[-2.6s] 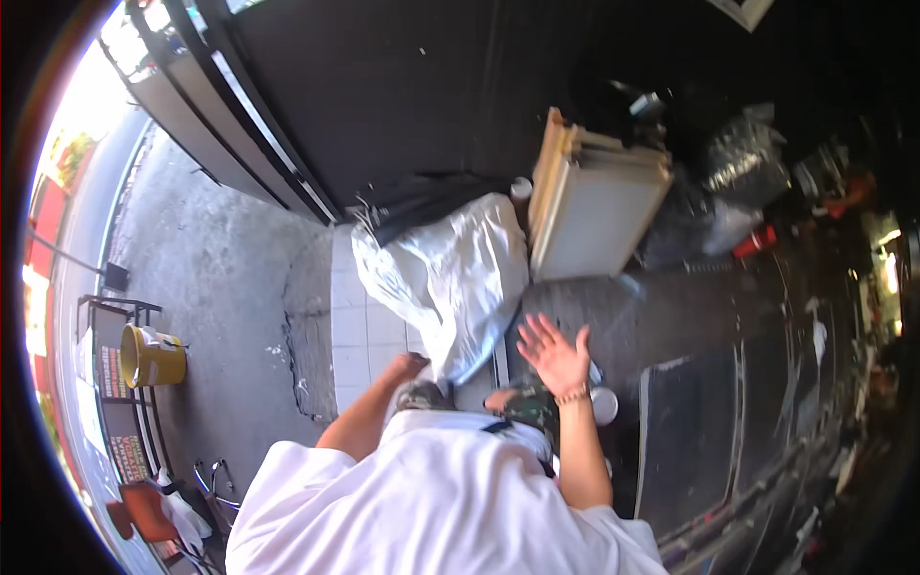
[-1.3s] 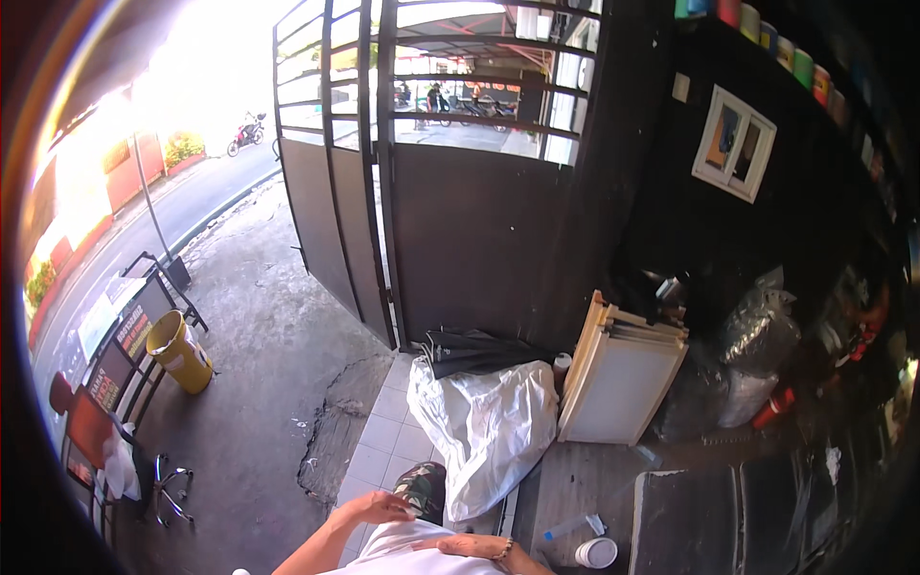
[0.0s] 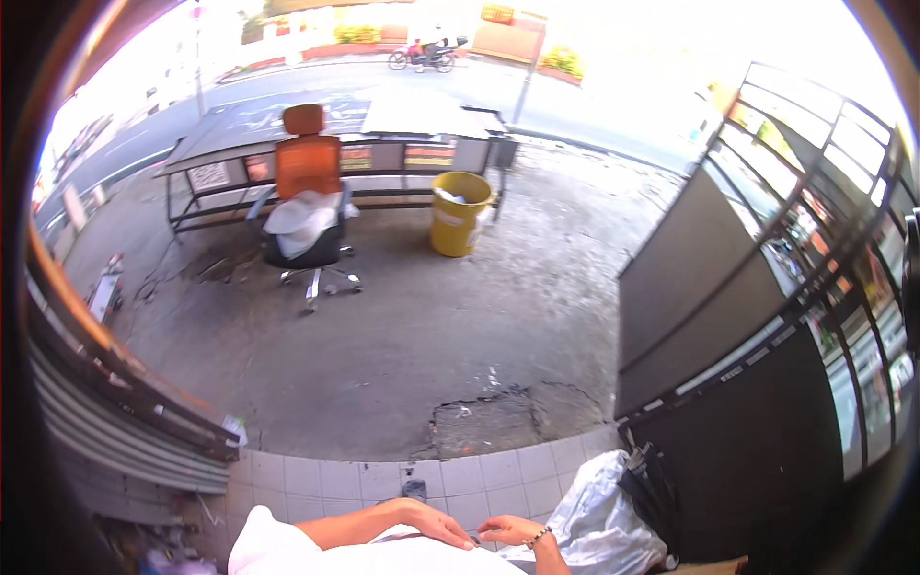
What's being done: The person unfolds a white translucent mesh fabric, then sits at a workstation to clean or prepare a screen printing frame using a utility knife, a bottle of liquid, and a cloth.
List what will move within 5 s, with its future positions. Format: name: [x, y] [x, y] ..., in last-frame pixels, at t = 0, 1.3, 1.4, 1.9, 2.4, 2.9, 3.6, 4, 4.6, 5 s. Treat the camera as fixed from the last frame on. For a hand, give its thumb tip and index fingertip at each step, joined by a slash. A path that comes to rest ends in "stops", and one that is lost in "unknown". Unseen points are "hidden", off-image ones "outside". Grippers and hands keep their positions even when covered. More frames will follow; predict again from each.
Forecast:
white translucent mesh sheet: [302, 223] [302, 223] [302, 223] [302, 223] [302, 223] [302, 223] [308, 214] [301, 169] [299, 136] [301, 138]
left hand: [468, 548]/[478, 543] [344, 478]/[353, 485] [340, 482]/[347, 489] [271, 419]/[280, 427] [267, 399]/[274, 411] [228, 333]/[232, 344] [221, 314]/[221, 326] [257, 236]/[256, 240] [286, 142]/[279, 132] [298, 127]/[302, 120]
right hand: [480, 536]/[479, 534] [466, 404]/[477, 404] [465, 407]/[474, 406] [369, 333]/[378, 341] [312, 286]/[319, 291] [310, 254]/[316, 254] [318, 221]/[319, 219] [322, 153]/[319, 152] [315, 108]/[314, 113] [319, 117]/[316, 118]

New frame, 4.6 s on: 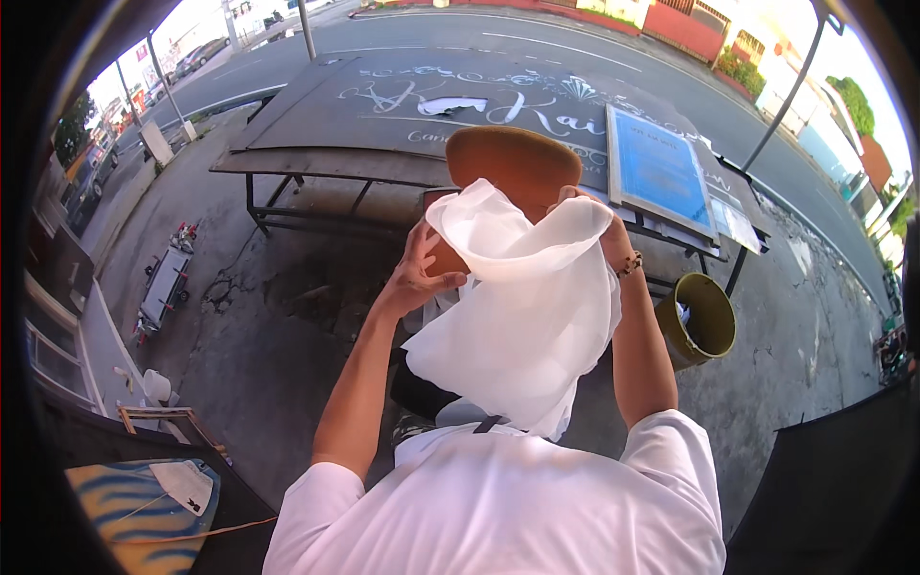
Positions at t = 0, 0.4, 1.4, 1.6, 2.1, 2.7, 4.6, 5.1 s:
white translucent mesh sheet: [517, 302] [524, 307] [504, 276] [518, 282] [501, 304] [588, 213] [516, 117] [521, 163]
left hand: [463, 283]/[435, 211] [512, 248]/[517, 206] [461, 185]/[463, 178] [472, 205]/[445, 183] [433, 329]/[436, 324] [493, 204]/[494, 157] outside [419, 48]/[427, 50]
right hand: [581, 204]/[571, 214] [580, 226]/[569, 224] [564, 211]/[561, 218] [546, 206]/[548, 219] [551, 239]/[555, 221] [562, 128]/[560, 133] [813, 92]/[800, 90] [685, 119]/[684, 118]

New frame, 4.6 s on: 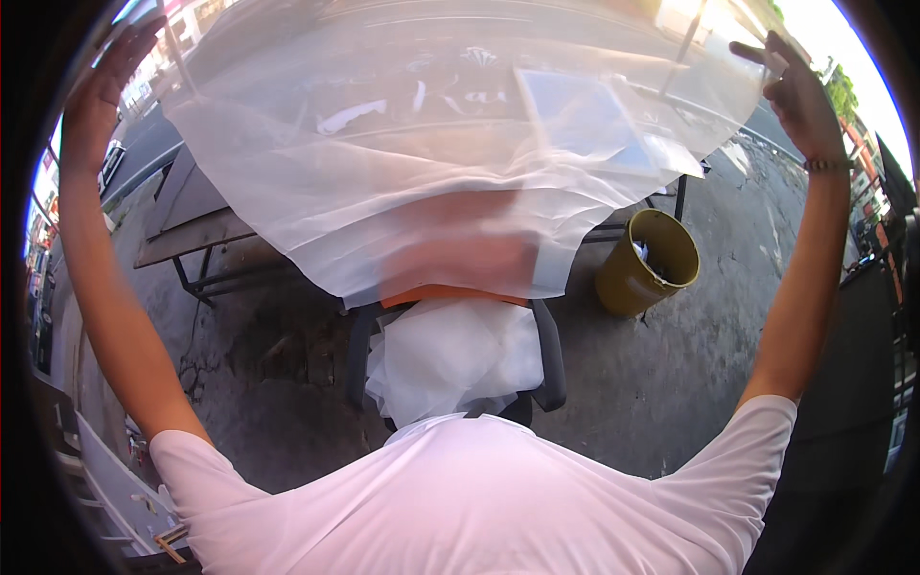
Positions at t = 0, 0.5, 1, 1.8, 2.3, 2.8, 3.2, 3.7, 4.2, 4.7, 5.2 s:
white translucent mesh sheet: [446, 144] [449, 170] [457, 189] [437, 221] stops
white translucent mesh sheet: [448, 356] [448, 356] [448, 356] [448, 356] [439, 356] [415, 341] [400, 349] [406, 287] [360, 246] [388, 147] [434, 135]
right hand: [777, 43]/[760, 40] [617, 75]/[614, 74] [544, 126]/[577, 105] [499, 362]/[510, 365] [411, 395]/[411, 398] [460, 326]/[475, 272] [424, 309]/[428, 300] [523, 127]/[524, 119] [552, 98]/[563, 75] [659, 47]/[680, 12] [563, 50]/[617, 14]

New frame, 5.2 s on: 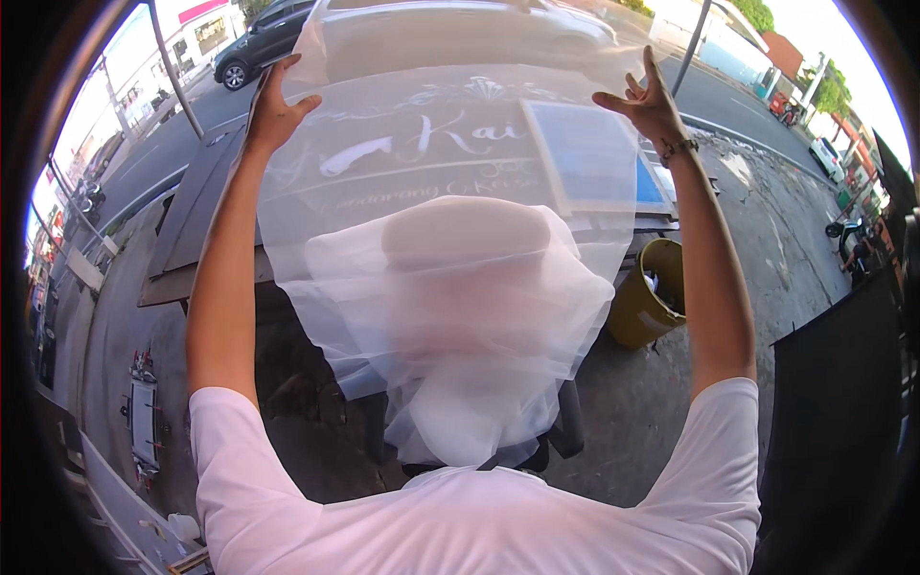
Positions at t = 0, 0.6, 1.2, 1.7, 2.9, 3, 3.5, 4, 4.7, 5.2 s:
white translucent mesh sheet: [453, 194] [467, 273] [486, 301] stops
white translucent mesh sheet: [467, 414] [467, 414] [467, 414] [492, 421] [480, 430] [475, 428] [496, 438] [482, 428] [527, 387] [488, 387]
left hand: [313, 95]/[299, 54] [341, 230]/[343, 217] [432, 411]/[422, 395] [450, 432]/[452, 425] [377, 400]/[377, 383] [380, 408]/[382, 380] [453, 421]/[421, 356] [366, 382]/[371, 377] [230, 281]/[225, 268] [273, 263]/[272, 216]
right hand: [593, 98]/[647, 51] [557, 223]/[545, 206] [538, 388]/[541, 395] [495, 441]/[498, 413] [472, 399]/[494, 385] [470, 385]/[488, 375] [461, 379]/[497, 375] [490, 395]/[515, 375] [716, 261]/[714, 261] [599, 428]/[703, 257]

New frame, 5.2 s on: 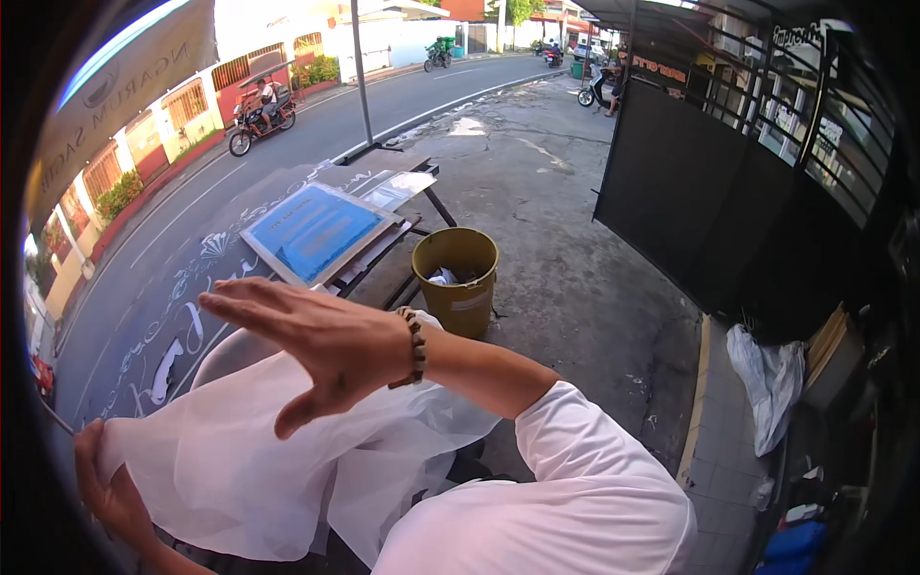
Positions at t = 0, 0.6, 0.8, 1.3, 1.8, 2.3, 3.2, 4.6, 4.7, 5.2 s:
white translucent mesh sheet: [266, 453] [291, 386] [307, 308] [301, 298] [262, 337] [233, 351] [231, 363] [322, 415] [316, 411] [316, 423]
left hand: [122, 441]/[109, 419] [281, 450]/[264, 428] [282, 469]/[271, 453] [127, 475]/[123, 463] unknown
right hand: [302, 429]/[227, 297] [180, 254]/[174, 237] [212, 103]/[234, 101] [307, 141]/[307, 121] [304, 130]/[327, 131] [320, 92]/[325, 104] [278, 135]/[282, 144] [241, 329]/[259, 332] [233, 321]/[253, 321] [310, 406]/[325, 409]

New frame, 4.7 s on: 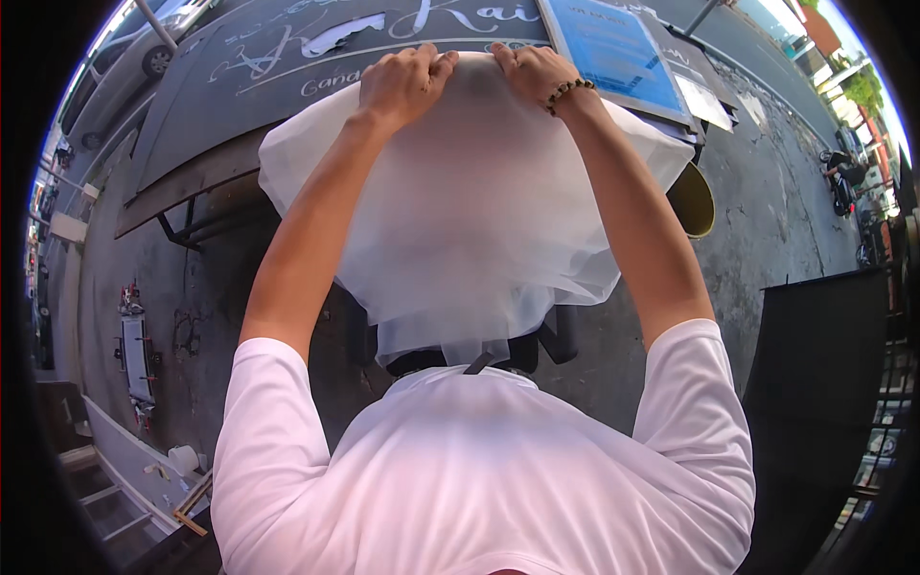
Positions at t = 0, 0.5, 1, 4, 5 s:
white translucent mesh sheet: [446, 333] [446, 333] [446, 333] [519, 299] [479, 183]
left hand: [453, 54]/[432, 56] [390, 205]/[392, 207] [406, 373]/[402, 362] [316, 327]/[306, 313] [191, 68]/[204, 57]
right hand: [500, 45]/[512, 63] [509, 204]/[519, 219] [498, 312]/[499, 312] unknown

